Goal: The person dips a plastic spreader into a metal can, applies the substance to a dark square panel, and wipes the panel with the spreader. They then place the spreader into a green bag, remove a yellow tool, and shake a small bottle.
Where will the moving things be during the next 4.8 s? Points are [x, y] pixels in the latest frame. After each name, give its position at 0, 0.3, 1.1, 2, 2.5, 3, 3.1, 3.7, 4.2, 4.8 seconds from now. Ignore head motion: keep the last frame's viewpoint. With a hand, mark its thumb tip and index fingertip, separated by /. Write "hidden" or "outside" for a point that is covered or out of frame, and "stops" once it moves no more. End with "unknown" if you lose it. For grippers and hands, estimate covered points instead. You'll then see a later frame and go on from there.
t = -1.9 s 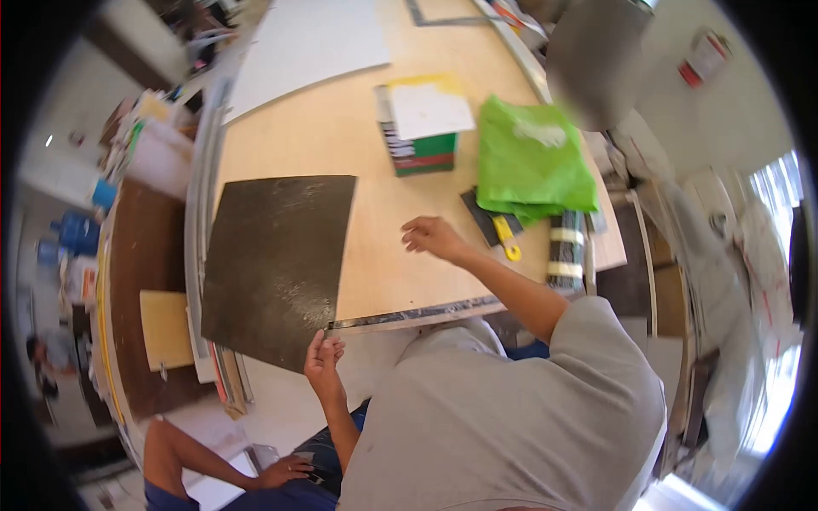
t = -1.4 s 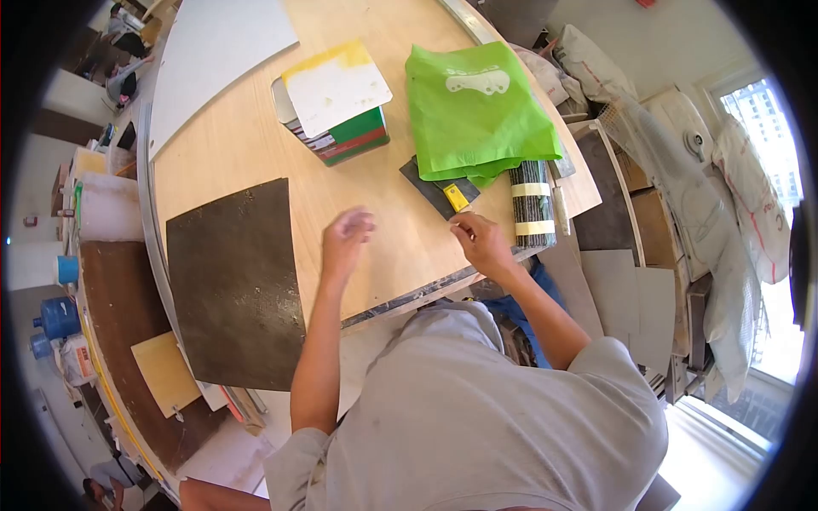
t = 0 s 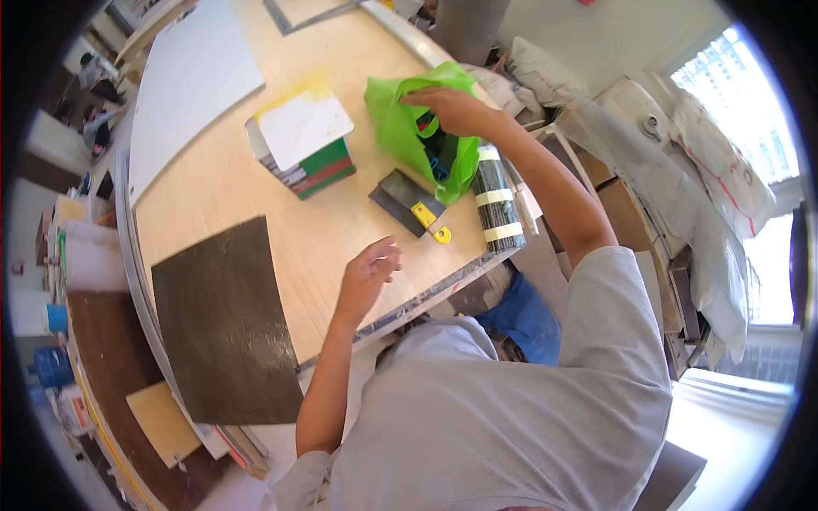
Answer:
green fabric tote bag: [422, 125] [427, 123] [429, 103] [431, 116] [436, 105] [427, 106] [425, 108] [437, 103] [435, 105] [445, 107]
left hand: [394, 257]/[394, 239] [446, 203]/[448, 175] [425, 135]/[397, 104] [425, 130]/[390, 93] [436, 121]/[399, 81] [428, 130]/[393, 91] [426, 129]/[390, 91] [445, 128]/[417, 97] [438, 124]/[408, 98] [430, 129]/[402, 104]
right hand: [440, 111]/[405, 99] [461, 139]/[452, 147] [421, 81]/[408, 79] [400, 90]/[396, 84] [411, 79]/[406, 78] [400, 83]/[396, 83] [398, 83]/[395, 83] [424, 77]/[424, 76] [415, 83]/[416, 82] [464, 142]/[464, 150]

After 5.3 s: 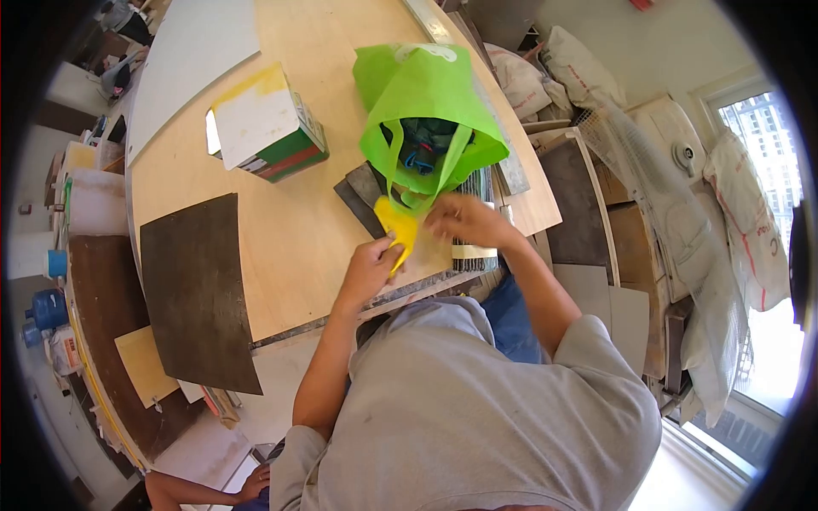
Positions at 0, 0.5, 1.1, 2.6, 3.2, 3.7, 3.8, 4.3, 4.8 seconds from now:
green fabric tote bag: [427, 115] [425, 111] [428, 115] [424, 108] [403, 116] [403, 139] [404, 138] [420, 113] [406, 132]
yellow cloth: [397, 230] [366, 256] [380, 270] [388, 189] [378, 204] [367, 243] [376, 245] [391, 143] [377, 273]
yellow-handled putty knife with black spreaders: [363, 195] [363, 195] [365, 209] [472, 168] [427, 168] [427, 168] [427, 168] [427, 168] hidden
long metal file with pale handle: [506, 222] [506, 222] [506, 222] [506, 222] [506, 222] [500, 200] [498, 207] [477, 231] hidden
left hand: [403, 248]/[403, 257] [361, 252]/[366, 266] [365, 254]/[357, 251] [383, 142]/[368, 161] [355, 168]/[345, 186] [361, 225]/[352, 233] [371, 232]/[348, 220] [373, 138]/[361, 136] [375, 244]/[360, 262]
right hand: [438, 220]/[429, 209] [428, 96]/[423, 85] [390, 243]/[393, 206] [476, 165]/[492, 127] [455, 129]/[466, 103] [503, 216]/[514, 195] [508, 220]/[515, 199] [517, 279]/[512, 256] [422, 202]/[412, 198]

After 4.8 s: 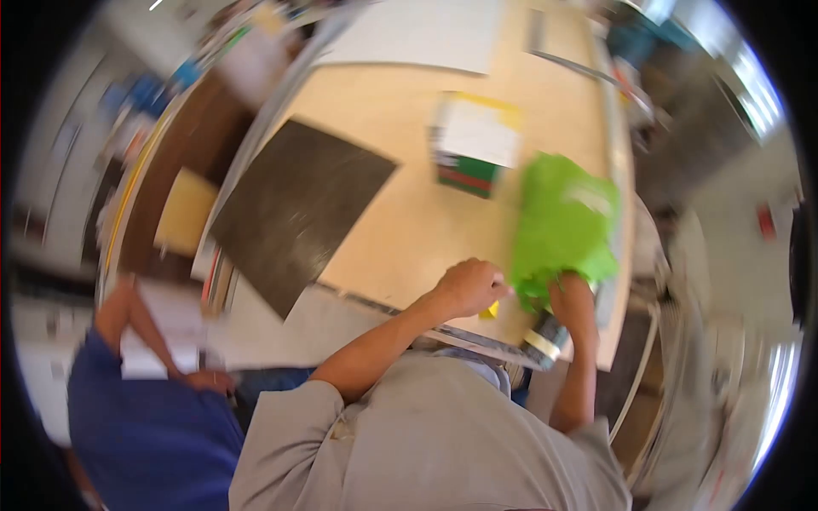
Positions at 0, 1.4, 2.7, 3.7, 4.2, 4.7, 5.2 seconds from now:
green fabric tote bag: [562, 227] [570, 246] stops
yellow cloth: [489, 309] [254, 298] [238, 331] [180, 235] [172, 176] [200, 113] [236, 95]
dark square panel: [299, 207] [294, 209] [307, 158] stops
left hand: [505, 288]/[482, 293] [244, 278]/[251, 270] [229, 318]/[233, 330] [175, 237]/[182, 240] [173, 178]/[177, 179] [200, 112]/[203, 118] [234, 94]/[233, 99]
right hand: [548, 284]/[543, 276] [307, 296]/[316, 287] [575, 291]/[589, 291] [163, 221]/[161, 211] [173, 170]/[174, 167] [200, 108]/[204, 109] [232, 94]/[241, 90]

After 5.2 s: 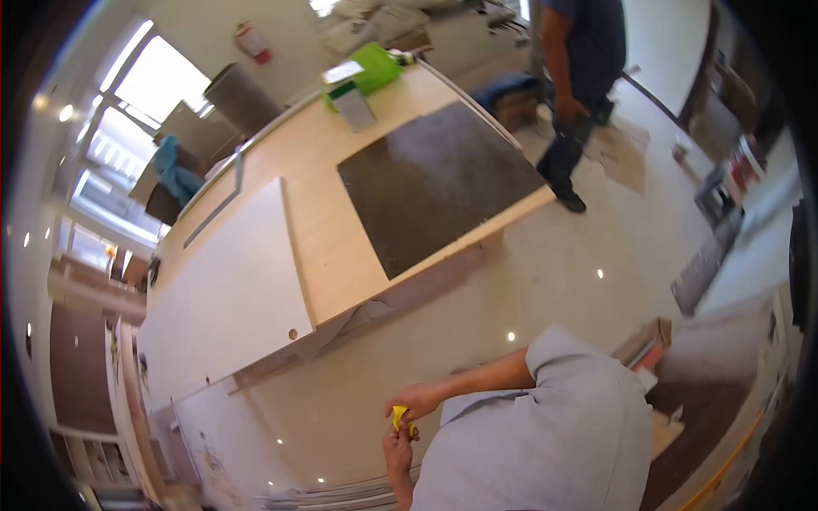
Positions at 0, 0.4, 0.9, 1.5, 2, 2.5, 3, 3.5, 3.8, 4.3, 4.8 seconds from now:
yellow cloth: [401, 418] [388, 392] [334, 424] [282, 440] [263, 462] [296, 462] [355, 456] [469, 428] [523, 370] [610, 290] [675, 203]
small clear bottle with black cap: hidden hidden hidden hidden outside outside [287, 464] [444, 423] [493, 371] [580, 295] [664, 212]
left hand: [401, 422]/[410, 426] [384, 399]/[385, 406] [325, 424]/[326, 429] [262, 452]/[274, 460] outside unknown
right hand: [402, 426]/[387, 416] [382, 401]/[384, 397] [323, 420]/[333, 427] [281, 441]/[289, 444] [261, 464]/[264, 464] unknown

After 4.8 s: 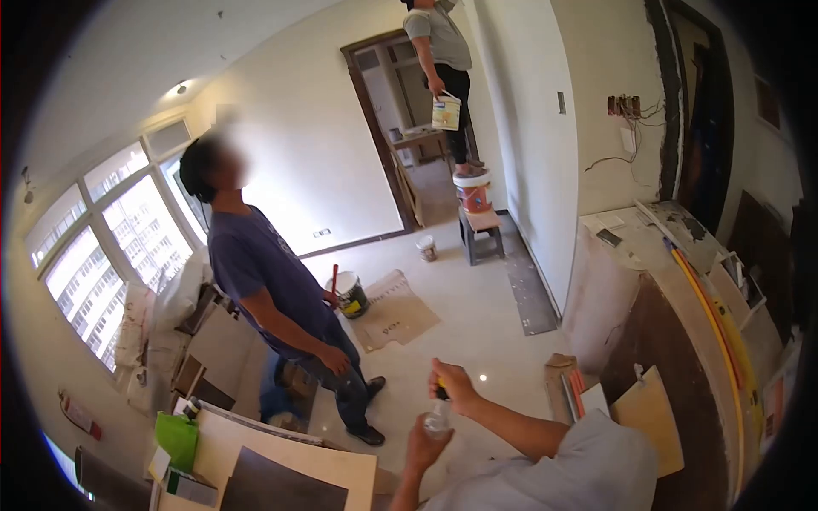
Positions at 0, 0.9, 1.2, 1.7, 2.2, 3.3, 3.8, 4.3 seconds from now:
yellow cloth: [441, 382] [433, 350] [432, 328] [447, 328] [434, 331] [415, 378] [428, 376] [353, 382]
small clear bottle with black cap: [437, 415] [427, 373] [409, 344] [417, 336] [398, 333] [230, 426] [192, 459] hidden
left hand: [454, 433]/[432, 417] [437, 398]/[416, 386] [411, 378]/[394, 356] [403, 362]/[398, 339] [382, 352]/[384, 336] [266, 428]/[244, 432] [207, 470]/[198, 474] [335, 395]/[352, 388]
right hand: [437, 360]/[437, 382] [437, 332]/[429, 345] [439, 307]/[425, 316] [452, 310]/[442, 314] [436, 313]/[431, 317] [407, 359]/[405, 368] [423, 359]/[420, 363] [347, 371]/[345, 370]

